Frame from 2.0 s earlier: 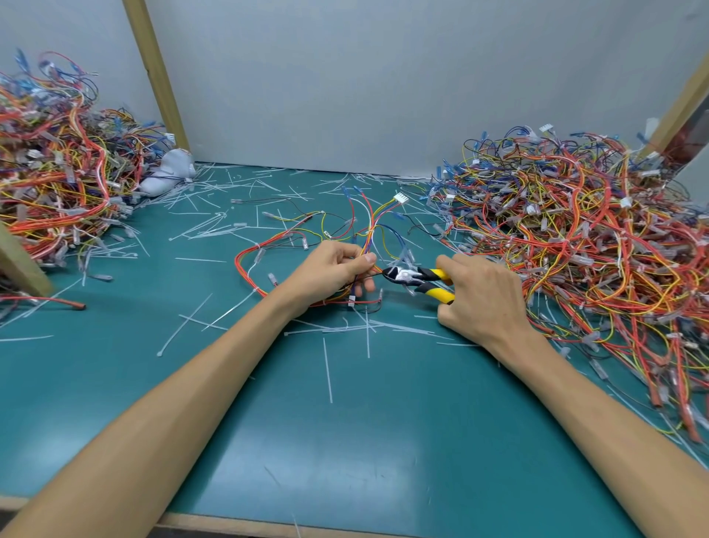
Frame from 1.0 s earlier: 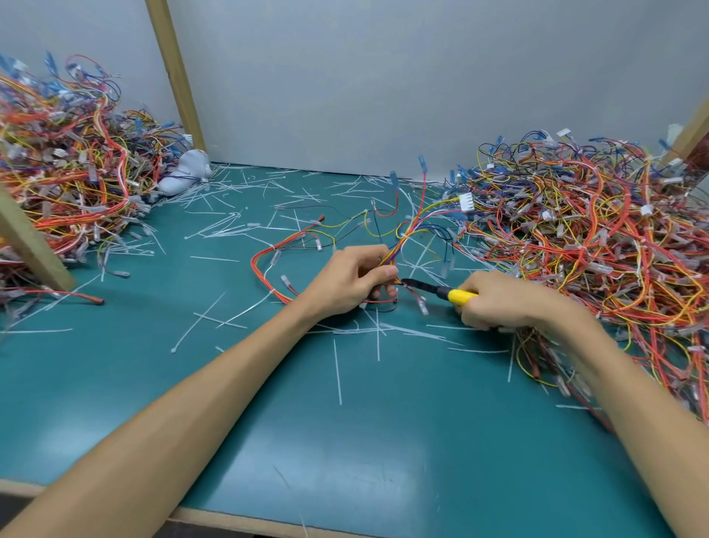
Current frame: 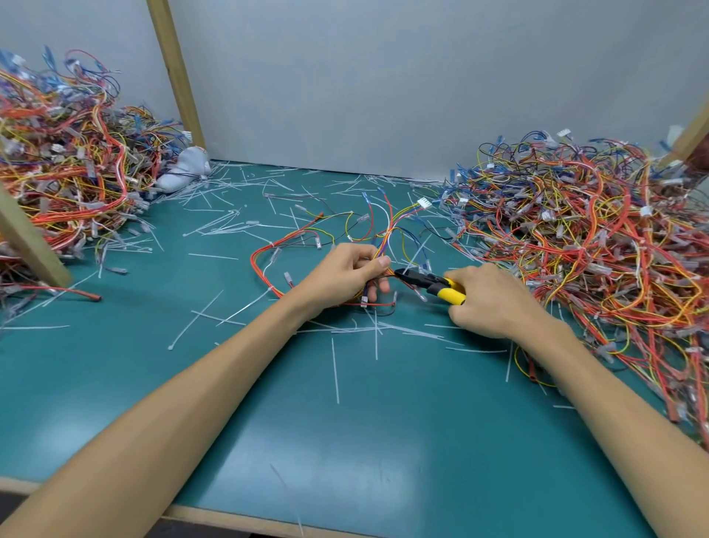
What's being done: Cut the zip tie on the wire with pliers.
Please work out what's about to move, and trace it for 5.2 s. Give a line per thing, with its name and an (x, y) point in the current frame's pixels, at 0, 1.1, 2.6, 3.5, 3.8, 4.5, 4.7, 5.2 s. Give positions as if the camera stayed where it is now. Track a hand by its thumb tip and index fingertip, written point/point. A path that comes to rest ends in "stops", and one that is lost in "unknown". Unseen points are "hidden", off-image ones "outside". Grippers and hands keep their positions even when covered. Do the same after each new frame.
yellow-handled cutting pliers: (439, 287) (438, 288) (484, 258) (477, 259) (444, 268) (435, 266) (422, 284) (419, 296)
multicolored wire harness: (352, 255) (353, 254) (350, 264) (353, 260) (360, 269) (368, 261) (363, 282) (361, 275)
left hand: (387, 260)/(382, 277) (388, 259)/(383, 278) (362, 286)/(350, 287) (357, 259)/(367, 275) (374, 290)/(379, 283) (327, 274)/(362, 253) (376, 297)/(376, 278) (396, 297)/(397, 324)
right hand: (459, 309)/(464, 302) (460, 313)/(466, 305) (458, 265)/(456, 279) (455, 263)/(453, 270) (422, 269)/(426, 249) (412, 279)/(421, 259) (408, 300)/(412, 278) (431, 262)/(423, 269)

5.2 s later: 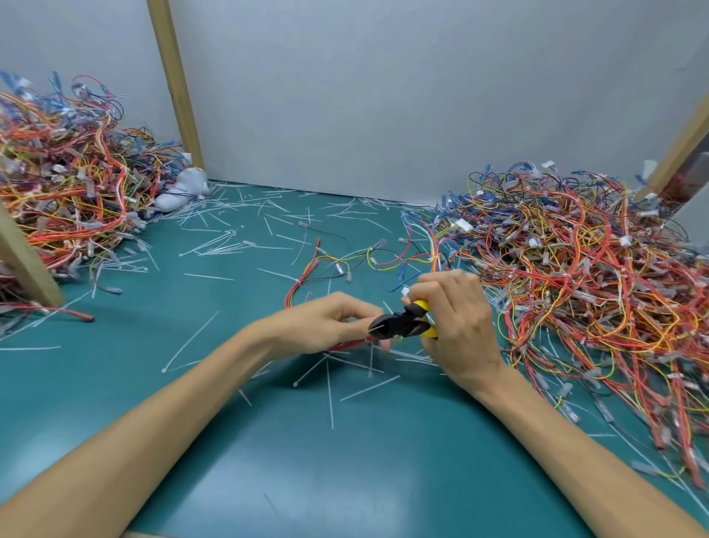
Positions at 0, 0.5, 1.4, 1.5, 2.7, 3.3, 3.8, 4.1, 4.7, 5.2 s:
yellow-handled cutting pliers: (412, 322) (408, 319) (424, 293) (422, 297) (413, 312) (415, 310) (413, 308) (413, 308) (412, 315) (413, 314)
multicolored wire harness: (357, 300) (361, 280) (359, 284) (360, 282) (360, 280) (355, 283) (359, 280) (358, 279) (359, 283) (355, 286)
left hand: (390, 322)/(391, 349) (357, 290)/(352, 296) (367, 306)/(361, 309) (368, 307)/(361, 310) (367, 305)/(358, 310) (364, 300)/(372, 303) (345, 301)/(353, 307) (337, 302)/(350, 307) (343, 304)/(360, 311) (362, 305)/(347, 322)
right hand: (424, 289)/(416, 295) (416, 329)/(410, 305) (411, 298)/(438, 289) (414, 300)/(437, 288) (407, 318)/(421, 306) (413, 325)/(426, 304) (413, 324)/(425, 298) (398, 322)/(421, 299) (398, 329)/(414, 304) (398, 315)/(418, 298)

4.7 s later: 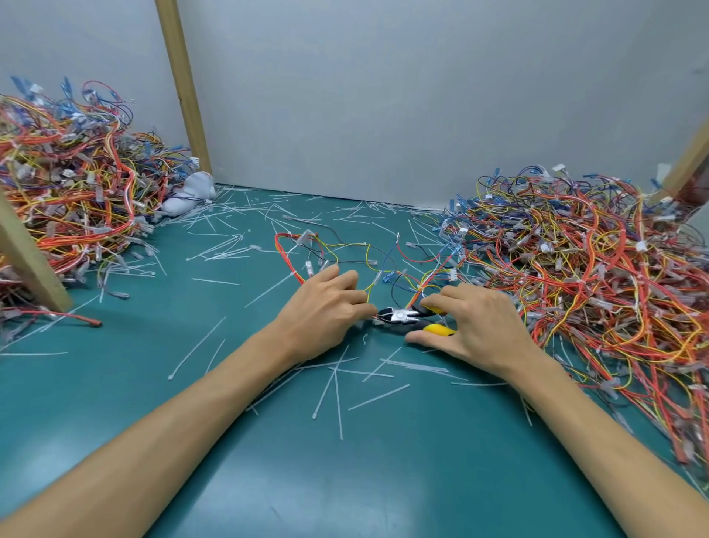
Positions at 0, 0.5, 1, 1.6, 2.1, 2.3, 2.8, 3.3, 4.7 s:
yellow-handled cutting pliers: (422, 322) (423, 321) (425, 323) (438, 327) (416, 321) (419, 318) (419, 316) (420, 325) (421, 324)
left hand: (351, 310)/(368, 317) (371, 311)/(356, 328) (376, 316)/(383, 330) (365, 306)/(363, 314) (369, 305)/(360, 313) (374, 305)/(369, 313) (372, 304)/(369, 326) (372, 313)/(377, 329) (373, 309)/(365, 319)
right hand: (408, 336)/(424, 311) (408, 322)/(428, 305) (406, 328)/(418, 323) (399, 310)/(432, 344) (396, 323)/(425, 329) (401, 325)/(420, 317) (401, 317)/(428, 309) (401, 331)/(424, 315) (404, 327)/(416, 310)

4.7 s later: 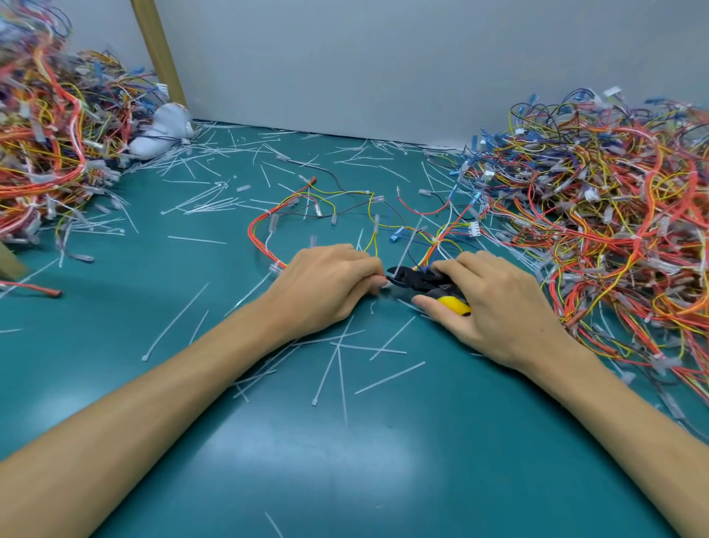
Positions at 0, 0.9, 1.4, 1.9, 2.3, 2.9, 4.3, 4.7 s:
yellow-handled cutting pliers: (441, 292) (441, 292) (444, 294) (444, 294) (445, 291) (448, 292) (448, 291) (475, 268)
right hand: (421, 297)/(435, 274) (421, 297)/(442, 282) (420, 299)/(447, 293) (420, 301)/(449, 296) (419, 300)/(450, 296) (423, 300)/(443, 278) (424, 298)/(450, 292) (446, 264)/(467, 278)

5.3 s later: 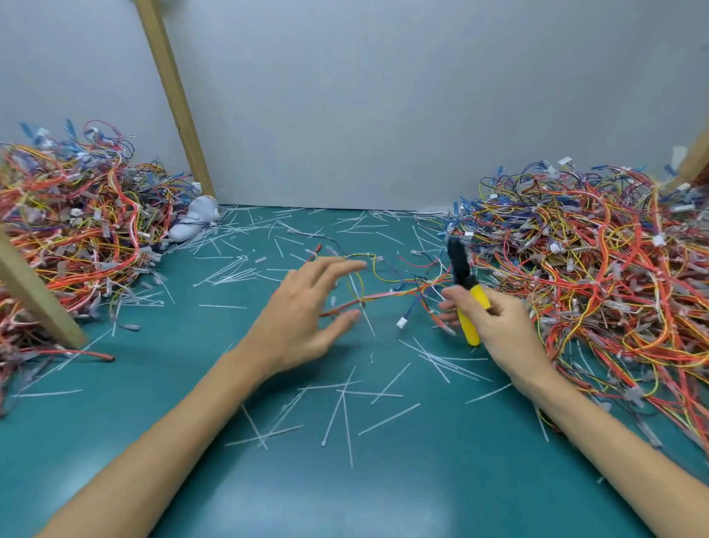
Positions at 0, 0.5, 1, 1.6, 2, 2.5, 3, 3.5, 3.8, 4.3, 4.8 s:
yellow-handled cutting pliers: (470, 291) (489, 293) (481, 295) (475, 277) (431, 304) (438, 302) (440, 299) (429, 328) (423, 332) (422, 334) (428, 345)
multicolored wire harness: (371, 296) (362, 309) (367, 308) (375, 295) (367, 302) (375, 307) (374, 308) (369, 312) (368, 313) (368, 314) (371, 320)
left hand: (359, 312)/(362, 267) (298, 322)/(300, 317) (363, 323)/(345, 310) (355, 310)/(377, 316) (381, 314)/(399, 309) (379, 324)/(379, 325) (386, 325)/(378, 337) (377, 332)/(372, 339) (380, 337)/(371, 345) (373, 337)/(367, 344) (372, 343)/(371, 343)
right hand: (452, 287)/(444, 302) (479, 278)/(463, 312) (470, 283)/(454, 311) (443, 278)/(441, 290) (388, 339)/(417, 328) (395, 336)/(417, 319) (418, 305)/(435, 298) (416, 342)/(435, 316) (409, 346)/(426, 318) (409, 350)/(420, 320) (413, 350)/(443, 352)

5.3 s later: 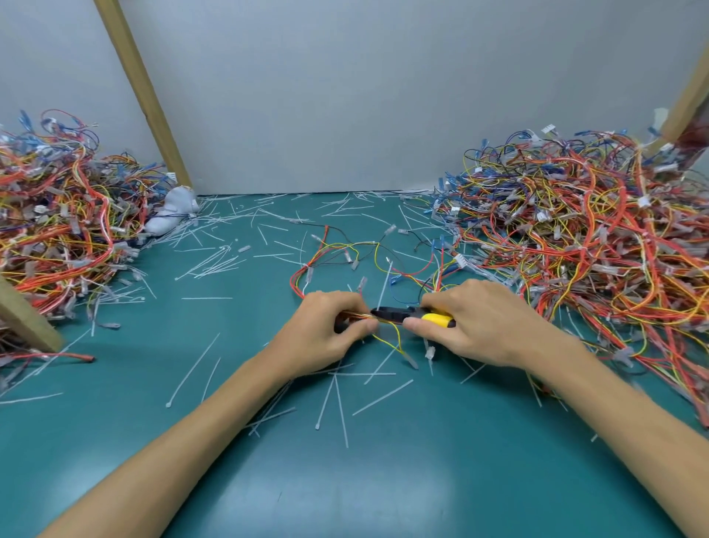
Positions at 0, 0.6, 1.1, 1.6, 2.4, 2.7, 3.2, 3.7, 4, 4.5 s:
yellow-handled cutting pliers: (427, 318) (415, 318) (413, 313) (416, 320) (417, 316) (419, 314) (426, 310) (429, 310) (426, 314) (425, 315)
left hand: (375, 322)/(370, 327) (372, 325)/(368, 330) (366, 323)/(366, 330) (366, 324)/(360, 330) (369, 322)/(370, 329) (366, 318)/(367, 328) (371, 312)/(371, 311) (378, 311)/(373, 313) (377, 312)/(372, 318) (375, 316)/(372, 322)
right hand: (411, 322)/(433, 323) (401, 330)/(425, 312) (402, 328)/(408, 292) (401, 330)/(423, 323) (401, 328)/(417, 302) (405, 327)/(421, 304) (415, 313)/(428, 316) (415, 308)/(443, 326) (411, 319)/(435, 320) (406, 326)/(437, 321)

